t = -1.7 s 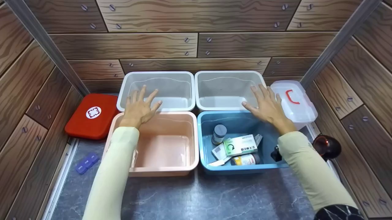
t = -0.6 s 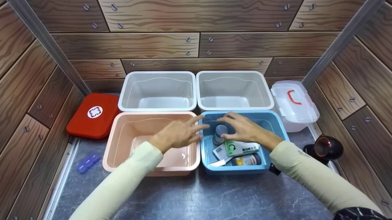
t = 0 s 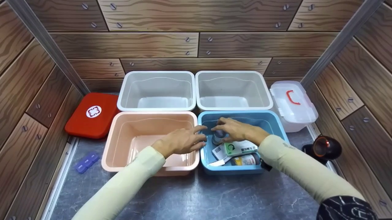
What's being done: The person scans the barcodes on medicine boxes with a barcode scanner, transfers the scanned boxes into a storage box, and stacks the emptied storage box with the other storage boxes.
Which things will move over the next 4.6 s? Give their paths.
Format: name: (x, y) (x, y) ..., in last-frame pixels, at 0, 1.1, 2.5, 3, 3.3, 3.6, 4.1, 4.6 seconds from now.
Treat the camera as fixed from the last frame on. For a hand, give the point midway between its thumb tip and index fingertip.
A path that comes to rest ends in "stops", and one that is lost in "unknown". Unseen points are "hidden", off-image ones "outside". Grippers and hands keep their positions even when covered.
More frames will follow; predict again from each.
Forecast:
white and yellow medicine bottle with gray cap: (218, 137) (229, 124) (294, 123) (305, 131) (307, 141) (305, 149) (306, 152) (312, 150)
right hand: (222, 137) (238, 126) (305, 131) (315, 136) (316, 143) (314, 152) (316, 158) (319, 155)

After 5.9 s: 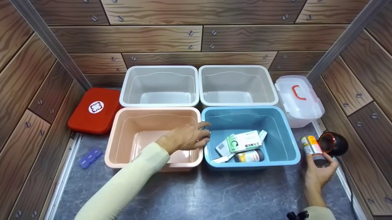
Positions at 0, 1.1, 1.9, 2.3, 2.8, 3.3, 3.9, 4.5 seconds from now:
white and yellow medicine bottle with gray cap: (313, 150) (315, 147) (288, 90) (237, 75) (194, 80) (181, 90) (178, 96) (175, 96)
right hand: (317, 155) (321, 152) (298, 94) (245, 77) (204, 81) (189, 90) (186, 94) (200, 103)

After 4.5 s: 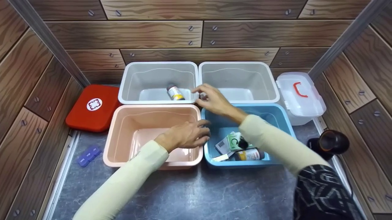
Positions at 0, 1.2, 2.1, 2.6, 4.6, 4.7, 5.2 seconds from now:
yellow and white medicine box: (222, 157) (222, 157) (224, 149) (240, 126) (311, 125) (313, 119) (288, 92)
right hand: (200, 100) (224, 157) (227, 145) (245, 125) (318, 130) (321, 124) (296, 95)

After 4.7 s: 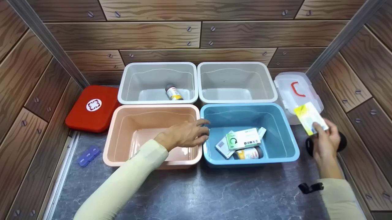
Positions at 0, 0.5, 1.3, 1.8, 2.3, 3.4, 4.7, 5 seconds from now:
yellow and white medicine box: (311, 118) (285, 91) (230, 87) (226, 95) (233, 97) stops
green and white medicine box: (243, 139) (243, 139) (243, 139) (243, 139) (243, 139) (243, 139) (268, 113) (286, 112)
right hand: (318, 123) (294, 94) (239, 87) (236, 91) (237, 91) (249, 138) (277, 117) (288, 118)

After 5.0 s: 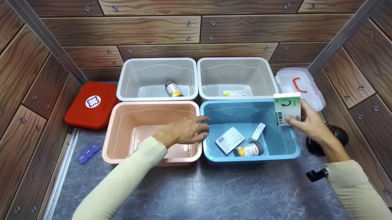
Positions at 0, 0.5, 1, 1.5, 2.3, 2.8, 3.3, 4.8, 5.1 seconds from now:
green and white medicine box: (287, 109) (284, 115) (312, 117) (305, 134) (311, 107) (282, 77) (245, 75) (227, 93) (227, 93)
right hand: (289, 114) (290, 119) (317, 118) (311, 137) (317, 109) (290, 80) (254, 78) (238, 93) (232, 112)

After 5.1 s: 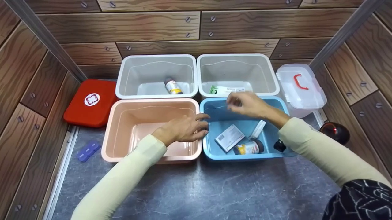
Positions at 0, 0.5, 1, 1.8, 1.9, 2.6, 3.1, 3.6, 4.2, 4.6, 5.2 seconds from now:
white and pink medicine box: (230, 137) (230, 137) (230, 138) (229, 124) (232, 120) (271, 111) (300, 105) (307, 122) (304, 127) (305, 126) (305, 130)
right hand: (232, 110) (230, 128) (232, 135) (239, 125) (242, 121) (275, 110) (308, 104) (313, 124) (305, 131) (308, 130) (308, 134)

